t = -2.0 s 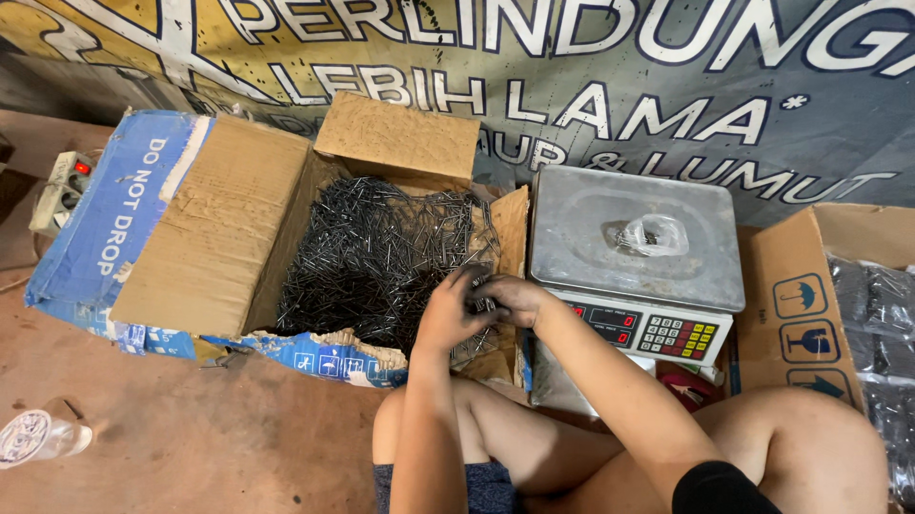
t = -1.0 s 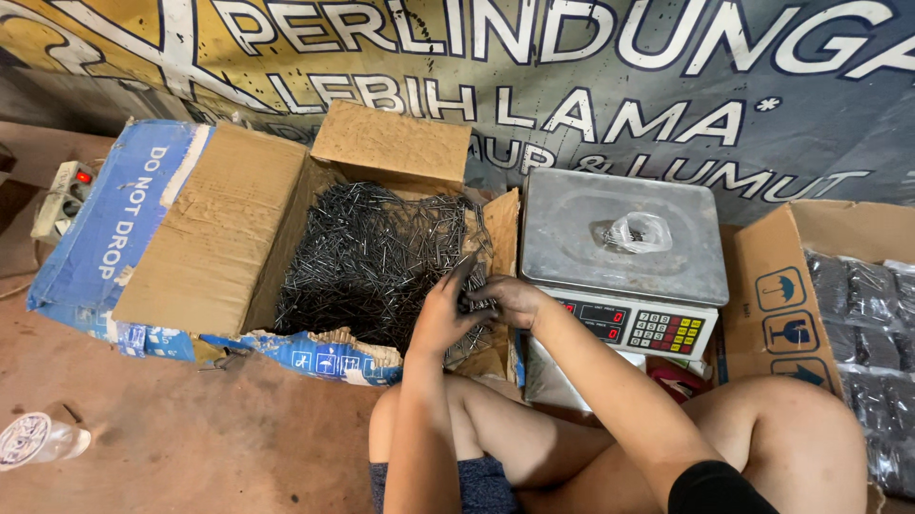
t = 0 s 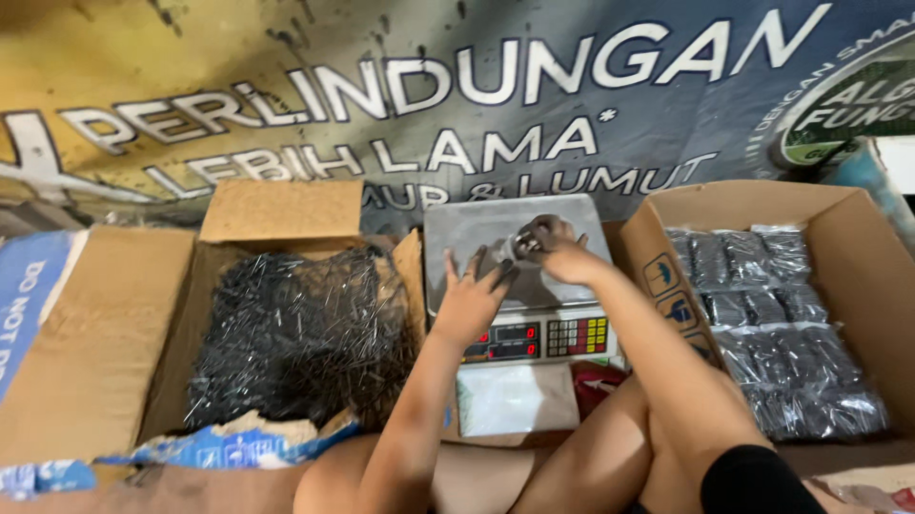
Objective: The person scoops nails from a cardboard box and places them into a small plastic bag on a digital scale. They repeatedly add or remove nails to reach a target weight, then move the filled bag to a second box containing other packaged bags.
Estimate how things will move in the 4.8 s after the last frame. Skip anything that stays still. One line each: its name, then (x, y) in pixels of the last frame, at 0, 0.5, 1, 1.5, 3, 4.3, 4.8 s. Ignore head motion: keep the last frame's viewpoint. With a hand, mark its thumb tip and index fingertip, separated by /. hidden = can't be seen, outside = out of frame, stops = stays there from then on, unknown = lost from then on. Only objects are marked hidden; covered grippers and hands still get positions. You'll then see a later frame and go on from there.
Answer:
handful of dark nails: (532, 240) (520, 244) (522, 242) (527, 245) (520, 248) (515, 257) (515, 257)
left hand: (505, 305)/(522, 278) (507, 262)/(523, 260) (501, 265)/(512, 254) (504, 265)/(507, 265) (507, 271)/(507, 269) (320, 325)/(302, 325) (298, 322)/(288, 327)
right hand: (516, 260)/(521, 238) (532, 268)/(527, 256) (530, 262)/(530, 249) (544, 253)/(540, 245) (533, 265)/(535, 252) (383, 361)/(366, 335) (381, 383)/(352, 339)

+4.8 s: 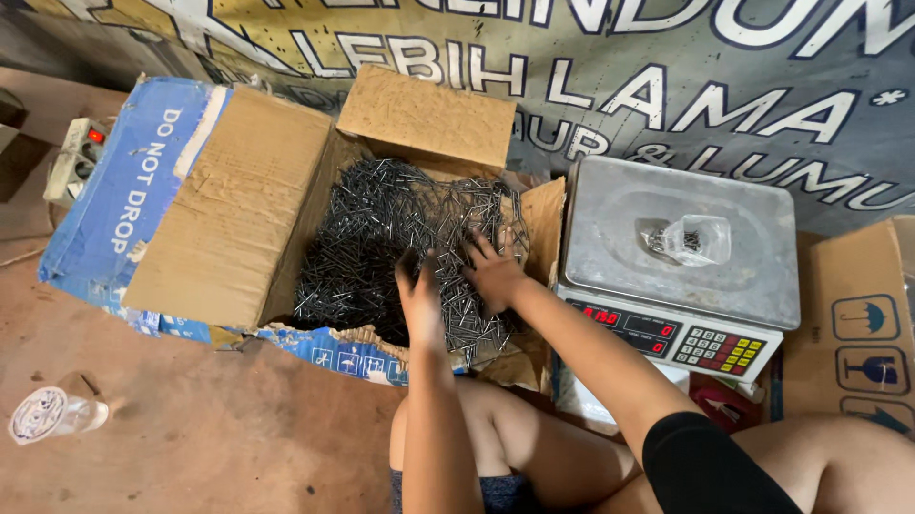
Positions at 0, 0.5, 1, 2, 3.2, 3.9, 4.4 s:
handful of dark nails: hidden hidden (470, 257) (478, 267) (484, 272) (503, 285) (498, 283)
left hand: (430, 250)/(409, 249) (429, 254)/(411, 254) (460, 264)/(452, 254) (439, 253)/(427, 243) (478, 277)/(460, 237) (533, 322)/(515, 235) (521, 315)/(508, 261)
right hand: (482, 332)/(460, 276) (484, 302)/(474, 292) (459, 268)/(459, 256) (471, 276)/(477, 284) (475, 270)/(475, 269) (476, 284)/(476, 276) (478, 315)/(477, 301)

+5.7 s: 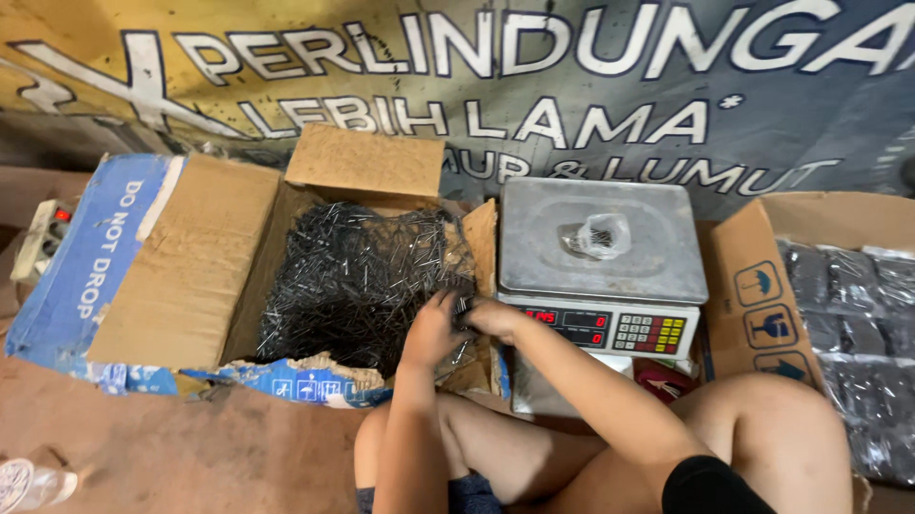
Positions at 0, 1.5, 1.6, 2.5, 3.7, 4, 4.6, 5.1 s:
handful of dark nails: (462, 310) (609, 230) hidden hidden hidden hidden hidden hidden
handful of dark nails: hidden hidden hidden hidden (415, 279) (430, 300) (441, 307) (443, 306)
left hand: (480, 342)/(465, 292) (577, 262)/(583, 243) (531, 269)/(535, 239) (408, 286)/(376, 276) (414, 278)/(398, 265) (470, 323)/(395, 256) (479, 343)/(439, 264) (470, 323)/(445, 268)
right hand: (445, 320)/(442, 316) (634, 229)/(631, 214) (617, 235)/(616, 223) (442, 288)/(423, 297) (412, 301)/(405, 291) (414, 289)/(426, 295) (421, 315)/(418, 309) (424, 309)/(425, 308)

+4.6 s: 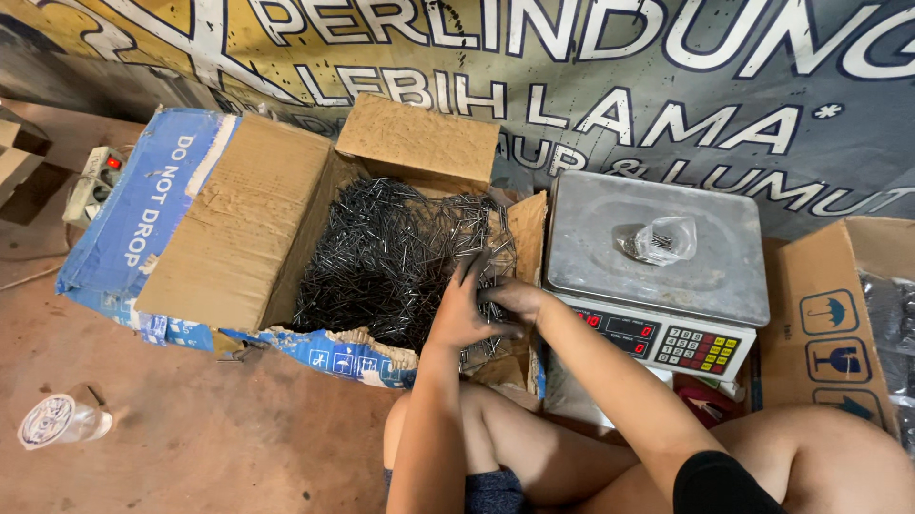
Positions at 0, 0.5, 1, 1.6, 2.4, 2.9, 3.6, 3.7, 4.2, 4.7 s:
handful of dark nails: (489, 297) (489, 297) (489, 296) (494, 312) (492, 303) (513, 250) (491, 275) (489, 280) (498, 286) (492, 277)
left hand: (529, 340)/(495, 253) (519, 318)/(500, 257) (511, 327)/(493, 281) (518, 346)/(505, 277) (518, 333)/(497, 266) (494, 320)/(490, 322) (501, 311)/(484, 272) (478, 282)/(479, 270) (446, 272)/(448, 267) (481, 272)/(483, 267)
right hand: (465, 303)/(461, 296) (468, 297)/(468, 296) (471, 307)/(468, 294) (470, 305)/(470, 298) (471, 304)/(473, 301) (503, 238)/(502, 246) (474, 283)/(480, 278) (473, 294)/(477, 286) (470, 298)/(476, 289) (471, 287)/(485, 280)

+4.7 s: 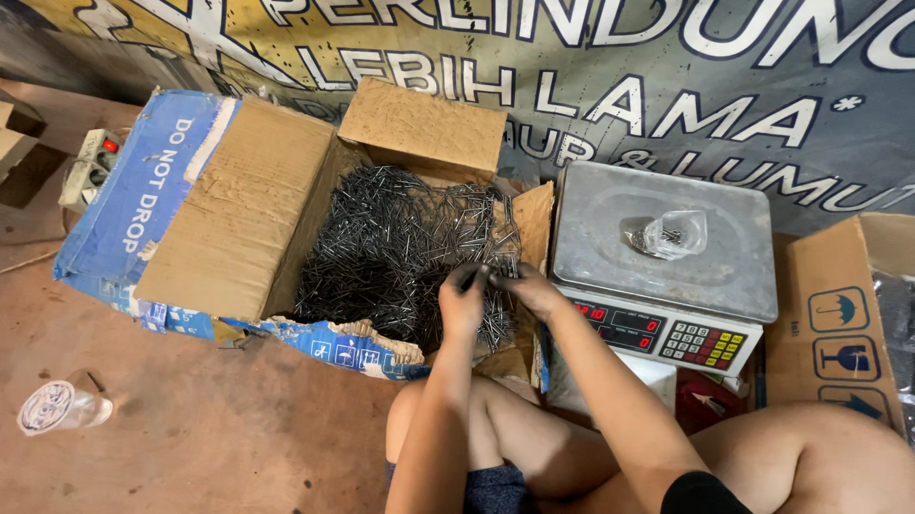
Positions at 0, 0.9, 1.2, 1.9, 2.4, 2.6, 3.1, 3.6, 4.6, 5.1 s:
handful of dark nails: (499, 270) (497, 291) (500, 295) (499, 300) (497, 299) (498, 301) (504, 306) (504, 308) (504, 316) (508, 320)
left hand: (488, 264)/(490, 260) (519, 317)/(513, 273) (516, 317)/(522, 287) (516, 312)/(520, 286) (514, 309)/(519, 291) (514, 315)/(520, 295) (526, 328)/(520, 296) (523, 347)/(516, 271) (529, 347)/(526, 298) (534, 366)/(521, 292)
right hand: (477, 279)/(490, 272) (478, 306)/(473, 293) (478, 307)/(473, 298) (488, 301)/(480, 294) (496, 294)/(482, 283) (492, 304)/(483, 286) (486, 309)/(483, 300) (491, 299)/(486, 301) (485, 312)/(480, 311) (486, 313)/(478, 310)

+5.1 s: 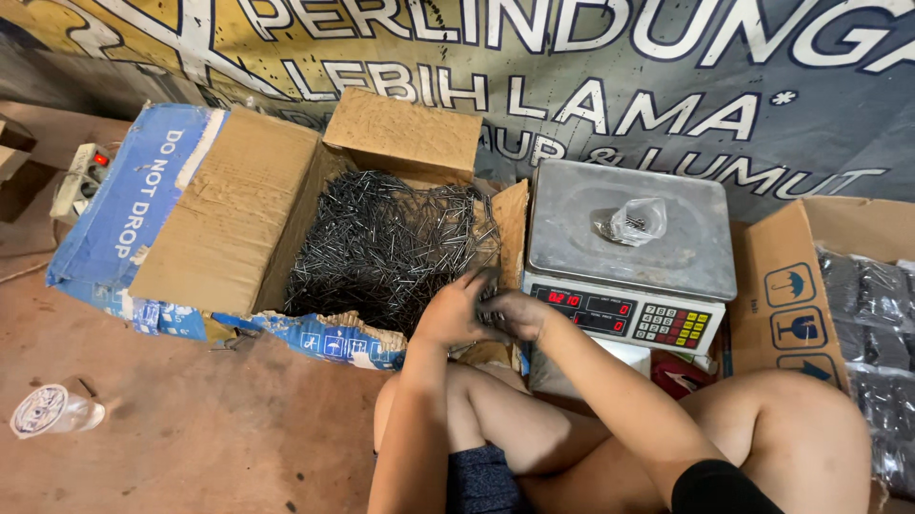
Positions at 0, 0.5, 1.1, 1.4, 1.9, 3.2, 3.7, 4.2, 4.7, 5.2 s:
handful of dark nails: (489, 307) (515, 318) (670, 194) (638, 211) (638, 210) (640, 211) (641, 217) (647, 221) stops
left hand: (514, 347)/(500, 279) (537, 352)/(531, 284) (622, 269)/(637, 239) (614, 227)/(628, 226) (611, 217)/(618, 224) (618, 230)/(624, 231) (619, 227)/(620, 227) (609, 261)/(613, 243) (539, 376)/(536, 346) (533, 363)/(519, 336)
right hand: (468, 302)/(461, 301) (496, 302)/(492, 302) (641, 201)/(640, 201) (631, 228)/(624, 212) (639, 232)/(635, 217) (655, 230)/(651, 219) (657, 236)/(657, 220) (708, 249)/(701, 227) (584, 407)/(583, 392) (550, 365)/(549, 343)

